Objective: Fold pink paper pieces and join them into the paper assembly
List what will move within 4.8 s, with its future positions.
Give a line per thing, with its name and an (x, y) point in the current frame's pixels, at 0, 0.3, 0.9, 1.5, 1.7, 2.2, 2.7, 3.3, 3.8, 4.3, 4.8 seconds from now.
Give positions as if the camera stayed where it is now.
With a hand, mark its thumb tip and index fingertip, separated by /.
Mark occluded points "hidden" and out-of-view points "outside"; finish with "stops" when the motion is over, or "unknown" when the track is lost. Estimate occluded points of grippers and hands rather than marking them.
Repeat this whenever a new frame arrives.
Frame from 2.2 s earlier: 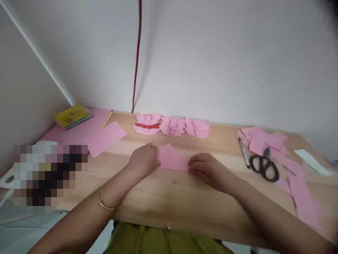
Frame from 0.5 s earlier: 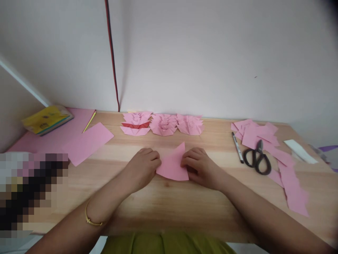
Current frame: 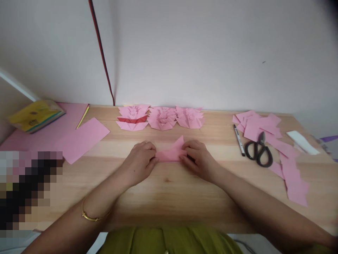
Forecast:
pink paper sheet folded into a triangle: (172, 152) (172, 153) (172, 153) (174, 153) (173, 153) (174, 152) (178, 155) (176, 162) (179, 163) (178, 166) (177, 166)
left hand: (157, 159)/(155, 163) (157, 158)/(154, 163) (157, 158)/(160, 153) (166, 167)/(170, 166) (162, 165)/(164, 168) (164, 166)/(168, 166) (162, 166)/(165, 169) (169, 174)/(170, 175) (165, 173)/(171, 170) (171, 170)/(178, 160) (171, 169)/(177, 161)
right hand: (182, 157)/(186, 160) (182, 158)/(188, 161) (182, 159)/(182, 152) (183, 158)/(180, 153) (184, 159)/(180, 154) (184, 164)/(179, 166) (194, 159)/(189, 159) (183, 167)/(173, 161) (185, 153)/(177, 146) (182, 159)/(176, 149) (181, 161)/(175, 148)

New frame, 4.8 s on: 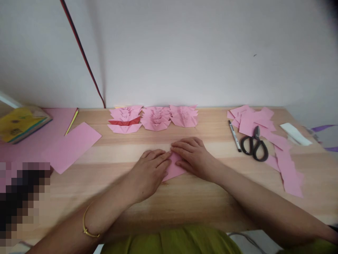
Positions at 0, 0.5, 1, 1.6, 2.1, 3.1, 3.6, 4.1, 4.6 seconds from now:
pink paper sheet folded into a triangle: (174, 168) (175, 168) (176, 166) (175, 162) (173, 159) (169, 161) (171, 165) (165, 170) (165, 170)
black-handled scissors: (255, 145) (255, 145) (255, 145) (255, 145) (255, 145) (252, 144) (261, 151) (206, 184) (199, 188)
left hand: (167, 171)/(173, 163) (165, 173)/(176, 164) (166, 176)/(175, 168) (167, 179)/(176, 173) (167, 183)/(176, 176) (162, 176)/(163, 179) (162, 171)/(167, 170) (200, 200)/(201, 198) (187, 182)/(185, 204)
right hand: (178, 162)/(171, 149) (177, 162)/(171, 149) (178, 158)/(172, 148) (178, 158)/(171, 149) (177, 166)/(172, 148) (255, 139)/(261, 129) (263, 146)/(269, 134) (210, 174)/(216, 174) (217, 173)/(211, 174)

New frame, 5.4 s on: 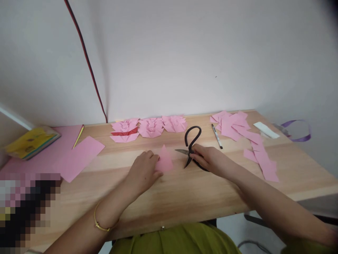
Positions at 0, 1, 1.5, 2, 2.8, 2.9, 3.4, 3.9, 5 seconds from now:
pink paper sheet folded into a triangle: (164, 161) (165, 162) (161, 166) (160, 167) (157, 172) (157, 171) (156, 170) (155, 171) (155, 167)
black-handled scissors: (191, 150) (178, 160) (174, 161) (173, 164) (167, 168) (168, 170) (166, 171) (162, 172) (159, 184)
left hand: (160, 173)/(159, 162) (158, 165)/(167, 164) (155, 171)/(164, 166) (154, 172)/(163, 166) (154, 171)/(162, 166) (154, 170)/(162, 166) (153, 169)/(155, 170) (153, 172)/(157, 168) (152, 172)/(152, 168)
right hand: (192, 155)/(196, 157) (185, 167)/(182, 162) (182, 171)/(177, 165) (182, 174)/(177, 170) (176, 179)/(173, 176) (177, 180)/(174, 177) (175, 181)/(173, 178) (174, 186)/(167, 178) (173, 197)/(166, 190)

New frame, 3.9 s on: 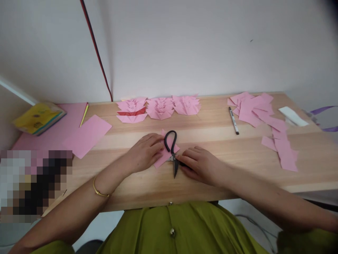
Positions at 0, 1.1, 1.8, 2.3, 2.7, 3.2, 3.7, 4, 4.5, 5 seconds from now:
pink paper sheet folded into a triangle: (165, 153) (164, 149) (166, 144) (162, 148) (167, 144) (167, 145) (166, 145) (166, 145) (166, 145) (162, 144)
black-handled scissors: (174, 154) (171, 166) (212, 135) (215, 141) (215, 141) (214, 143) (211, 146) (219, 150) (254, 130) (254, 130)
pink paper offcut strip: hidden hidden (170, 153) (171, 145) (234, 102) (240, 105) stops
left hand: (162, 153)/(166, 150) (161, 153)/(161, 150) (159, 148)/(158, 149) (158, 148)/(160, 149) (162, 154)/(168, 140) (160, 151)/(165, 140) (160, 152)/(165, 142) unknown
right hand: (184, 168)/(176, 160) (183, 178)/(175, 171) (201, 149)/(196, 144) (174, 147)/(168, 148) (249, 106)/(242, 101) (216, 145)/(209, 128) (215, 141)/(206, 136) (222, 140)/(215, 139) (254, 122)/(250, 120) (173, 151)/(168, 147)

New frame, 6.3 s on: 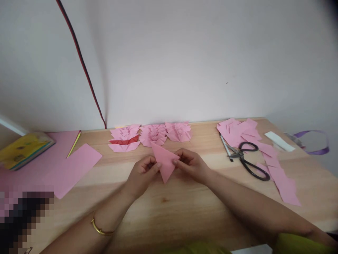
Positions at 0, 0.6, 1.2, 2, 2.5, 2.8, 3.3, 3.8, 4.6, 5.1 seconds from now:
pink paper sheet folded into a triangle: (165, 160) (166, 170) (167, 164) (166, 163) (167, 164) (167, 166) (168, 169) stops
right hand: (175, 162)/(173, 160) (176, 162)/(175, 165) (174, 171)/(169, 163) (174, 162)/(172, 165) (173, 164)/(176, 168) (173, 165)/(174, 167) (173, 165)/(177, 169) (174, 165)/(177, 168) (174, 165)/(177, 168) (173, 168)/(176, 168)

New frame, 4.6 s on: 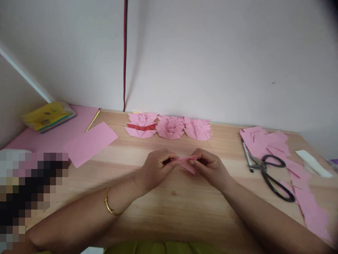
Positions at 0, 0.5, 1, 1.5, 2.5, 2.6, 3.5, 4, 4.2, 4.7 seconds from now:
pink paper sheet folded into a triangle: (186, 164) (187, 164) (188, 166) (188, 166) (188, 164) (188, 165) (182, 171) (177, 166) (180, 168) (185, 154)
left hand: (180, 161)/(180, 162) (178, 162)/(179, 165) (178, 162)/(176, 166) (178, 163)/(178, 166) (179, 161)/(178, 166) (181, 164)/(180, 165) (182, 166)/(181, 172) (175, 154)/(173, 160) (178, 159)/(175, 164) (182, 161)/(177, 163)
right hand: (191, 161)/(193, 165) (190, 163)/(192, 164) (194, 160)/(193, 166) (189, 168)/(186, 161) (193, 158)/(192, 162) (192, 161)/(191, 163) (182, 172)/(187, 176) (189, 166)/(195, 173) (193, 158)/(198, 167) (189, 164)/(187, 164)

